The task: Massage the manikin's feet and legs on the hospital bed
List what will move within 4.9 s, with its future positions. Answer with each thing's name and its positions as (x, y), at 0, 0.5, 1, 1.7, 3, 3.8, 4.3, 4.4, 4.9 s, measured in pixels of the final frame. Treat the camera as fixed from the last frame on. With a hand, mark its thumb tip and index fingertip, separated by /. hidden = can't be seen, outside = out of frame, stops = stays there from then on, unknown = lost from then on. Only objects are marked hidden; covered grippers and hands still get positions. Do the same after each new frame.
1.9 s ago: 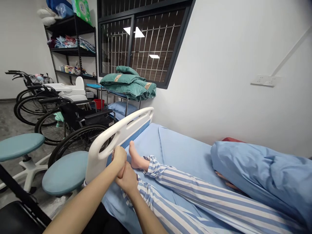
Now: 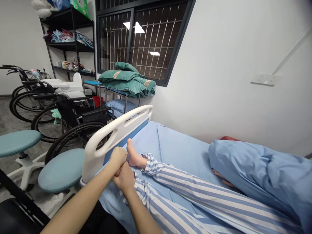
manikin's bare right foot: (135, 157) (135, 157) (135, 157) (135, 157) (135, 157) (135, 157) (135, 157) (135, 157) (131, 149)
left hand: (123, 155)/(122, 157) (122, 155)/(122, 155) (119, 157)/(116, 149) (119, 152)/(115, 153) (118, 157)/(116, 150) (122, 152)/(119, 153) (130, 150)/(127, 154) (131, 150)/(128, 152) (134, 150)/(130, 153)
right hand: (115, 174)/(120, 165) (115, 171)/(118, 160) (115, 171)/(119, 163) (115, 175)/(120, 166) (114, 174)/(119, 163) (115, 175)/(121, 166) (121, 167)/(123, 160) (128, 157)/(129, 152) (130, 158)/(132, 150)

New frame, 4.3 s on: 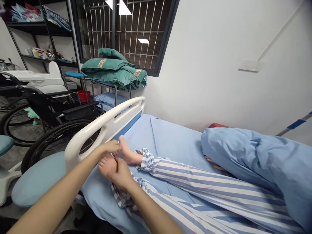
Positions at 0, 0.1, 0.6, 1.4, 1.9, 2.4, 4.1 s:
manikin's bare right foot: (128, 153) (128, 153) (123, 146) (123, 146) (123, 145) (123, 145) (123, 148)
left hand: (121, 149)/(118, 153) (123, 148)/(119, 151) (126, 148)/(123, 151) (127, 145)/(125, 144) (125, 146)/(123, 147) (120, 154)/(121, 156) (106, 158)/(112, 159)
right hand: (111, 169)/(114, 161) (119, 157)/(120, 151) (122, 156)/(125, 146) stops

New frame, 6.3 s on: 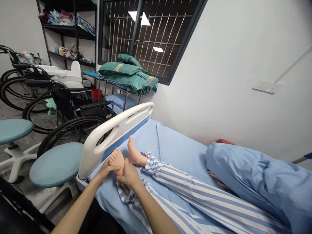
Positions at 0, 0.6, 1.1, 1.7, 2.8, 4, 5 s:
left hand: (119, 166)/(118, 162) (119, 166)/(120, 164) (119, 164)/(120, 158) (120, 167)/(119, 167) (135, 199)/(134, 190) (169, 165)/(169, 157) (152, 168)/(149, 155)
right hand: (118, 178)/(122, 166) (117, 178)/(122, 165) (118, 178)/(123, 165) (118, 178)/(123, 166) (136, 176)/(135, 168) (158, 189)/(155, 187) (161, 165)/(161, 158)

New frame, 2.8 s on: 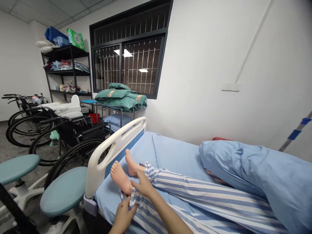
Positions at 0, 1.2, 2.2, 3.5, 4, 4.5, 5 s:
left hand: (136, 204)/(136, 197) (162, 169)/(162, 162) (150, 175)/(146, 164) (149, 162)/(149, 166) (151, 162)/(149, 166) (157, 155)/(156, 159) (157, 159)/(158, 165)
right hand: (134, 182)/(133, 176) (157, 193)/(154, 192) (156, 170)/(156, 164) (157, 165)/(156, 164) (156, 160)/(158, 167) (160, 157)/(160, 164) (159, 157)/(160, 164)

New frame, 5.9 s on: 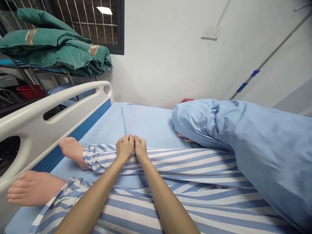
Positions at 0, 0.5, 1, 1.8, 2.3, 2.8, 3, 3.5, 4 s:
left hand: (131, 136)/(132, 142) (133, 140)/(134, 145) (134, 141)/(135, 146) (144, 139)/(145, 146) (145, 141)/(147, 147) (146, 140)/(147, 147) (152, 135)/(153, 142) (155, 140)/(156, 144) (157, 141)/(157, 146)
right hand: (135, 136)/(134, 144) (135, 137)/(137, 145) (141, 140)/(145, 148) (148, 137)/(149, 145) (152, 134)/(155, 143) (152, 139)/(153, 148) (157, 136)/(156, 144) (160, 135)/(161, 142) (173, 138)/(174, 147)

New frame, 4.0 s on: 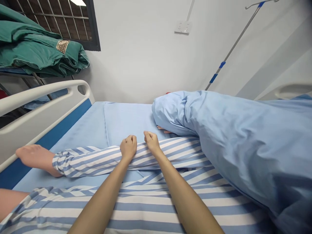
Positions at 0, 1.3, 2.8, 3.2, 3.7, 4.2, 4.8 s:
left hand: (133, 137)/(134, 142) (143, 137)/(143, 144) (157, 135)/(158, 140) (162, 130)/(165, 135) (165, 134)/(166, 138) (156, 137)/(157, 142) (86, 147)/(85, 154)
right hand: (145, 132)/(147, 141) (150, 133)/(154, 142) (161, 130)/(164, 139) (165, 128)/(163, 133) (171, 126)/(170, 132) (170, 130)/(169, 136) (170, 130)/(169, 137)

